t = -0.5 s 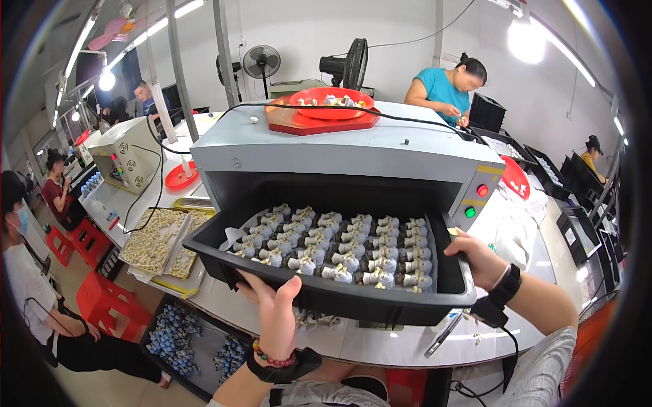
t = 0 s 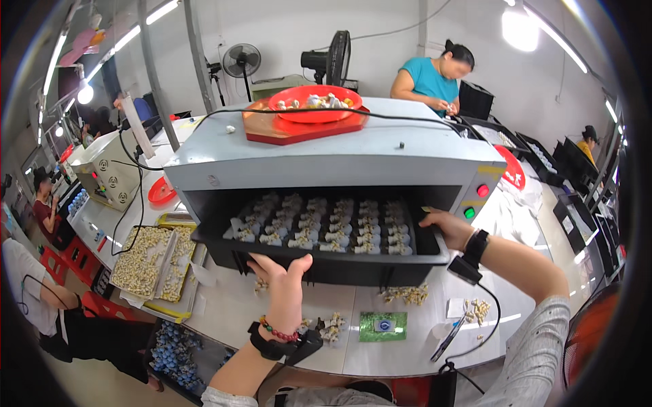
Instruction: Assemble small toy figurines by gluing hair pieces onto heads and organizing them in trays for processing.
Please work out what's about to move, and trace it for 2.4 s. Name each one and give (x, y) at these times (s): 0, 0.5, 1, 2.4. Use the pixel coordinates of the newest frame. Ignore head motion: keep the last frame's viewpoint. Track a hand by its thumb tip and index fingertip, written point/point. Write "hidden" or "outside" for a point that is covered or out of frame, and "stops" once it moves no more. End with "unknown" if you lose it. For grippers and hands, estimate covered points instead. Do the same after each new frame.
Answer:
black tray of toy figurines: (321, 234) (326, 223) (326, 224) (326, 213)
left hand: (303, 257)/(255, 243) (284, 234)/(287, 233) (272, 243)/(285, 245) (234, 221)/(233, 223)
right hand: (420, 223)/(414, 212) (413, 250)/(418, 222) (405, 263)/(408, 252) (417, 215)/(412, 203)

